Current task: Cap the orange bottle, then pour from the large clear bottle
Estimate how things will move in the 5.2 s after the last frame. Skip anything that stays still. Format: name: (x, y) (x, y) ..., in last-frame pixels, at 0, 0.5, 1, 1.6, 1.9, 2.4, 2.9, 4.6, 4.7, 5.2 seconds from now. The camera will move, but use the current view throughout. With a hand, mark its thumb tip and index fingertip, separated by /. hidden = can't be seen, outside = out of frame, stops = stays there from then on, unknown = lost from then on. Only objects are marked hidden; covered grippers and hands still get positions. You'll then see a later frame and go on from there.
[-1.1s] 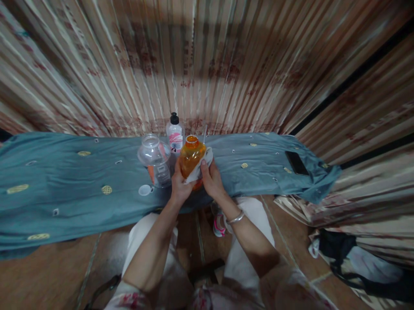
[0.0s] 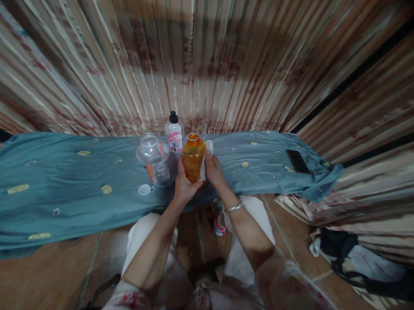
translucent orange bottle: (193, 158) (201, 161) (201, 159) (205, 160) (205, 161) (205, 160) (205, 162) (199, 159) stops
white tissue: (206, 158) (211, 175) (211, 164) (219, 165) (220, 169) (220, 171) (229, 177) (212, 164) (209, 170) (207, 172)
left hand: (205, 178)/(180, 154) (207, 181)/(190, 154) unknown
right hand: (206, 148)/(197, 149) (214, 163)/(205, 160) (189, 170)/(208, 151) (202, 173)/(205, 156) (204, 173)/(209, 159) (207, 170)/(210, 162) (235, 169)/(224, 168) (214, 157)/(208, 147) (206, 165)/(211, 152) (200, 175)/(215, 156)

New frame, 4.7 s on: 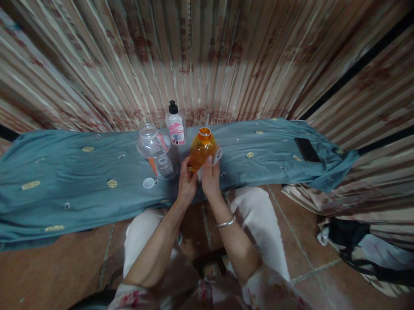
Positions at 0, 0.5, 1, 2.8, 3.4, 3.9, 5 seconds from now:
translucent orange bottle: (202, 150) (204, 148) (207, 147) (195, 146) (194, 148) (196, 149) (206, 153)
white tissue: (212, 161) (210, 163) hidden (206, 169) (204, 145) (210, 166) (214, 168)
right hand: (209, 155)/(214, 142) (203, 166)/(218, 145) unknown

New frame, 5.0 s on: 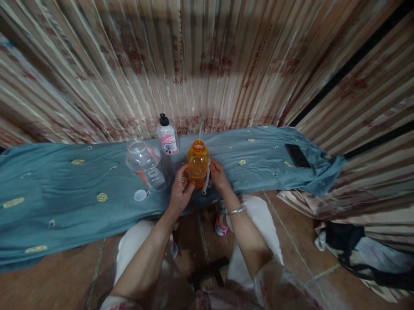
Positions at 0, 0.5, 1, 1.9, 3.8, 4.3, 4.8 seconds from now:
translucent orange bottle: (198, 164) (196, 164) (199, 163) (191, 169) (196, 166) stops
orange pump cap with tube: (200, 134) (200, 134) (200, 134) (198, 137) (175, 139) (176, 140) (181, 141)
left hand: (194, 182)/(188, 167) (196, 182)/(186, 160) (204, 182)/(194, 159) (202, 183)/(185, 162) stops
right hand: (206, 160)/(200, 161) (206, 168)/(201, 167) (209, 159)/(207, 161) (194, 153)/(191, 155) (184, 153)/(189, 150) (184, 154)/(189, 153) (184, 153)/(190, 153)

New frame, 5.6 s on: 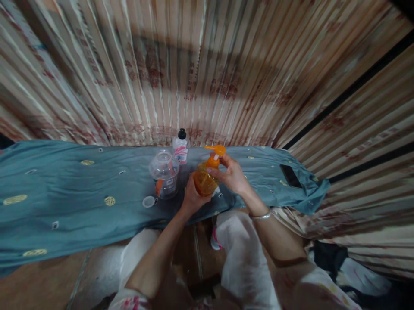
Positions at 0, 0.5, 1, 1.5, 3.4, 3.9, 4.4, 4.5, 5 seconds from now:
right hand: (204, 169)/(207, 159) (209, 167)/(202, 161) (208, 169)/(210, 158) (213, 167)/(206, 159) (210, 169)/(209, 159) (211, 166)/(211, 159) (210, 166)/(213, 158) (210, 169)/(210, 157) (209, 170)/(211, 156)

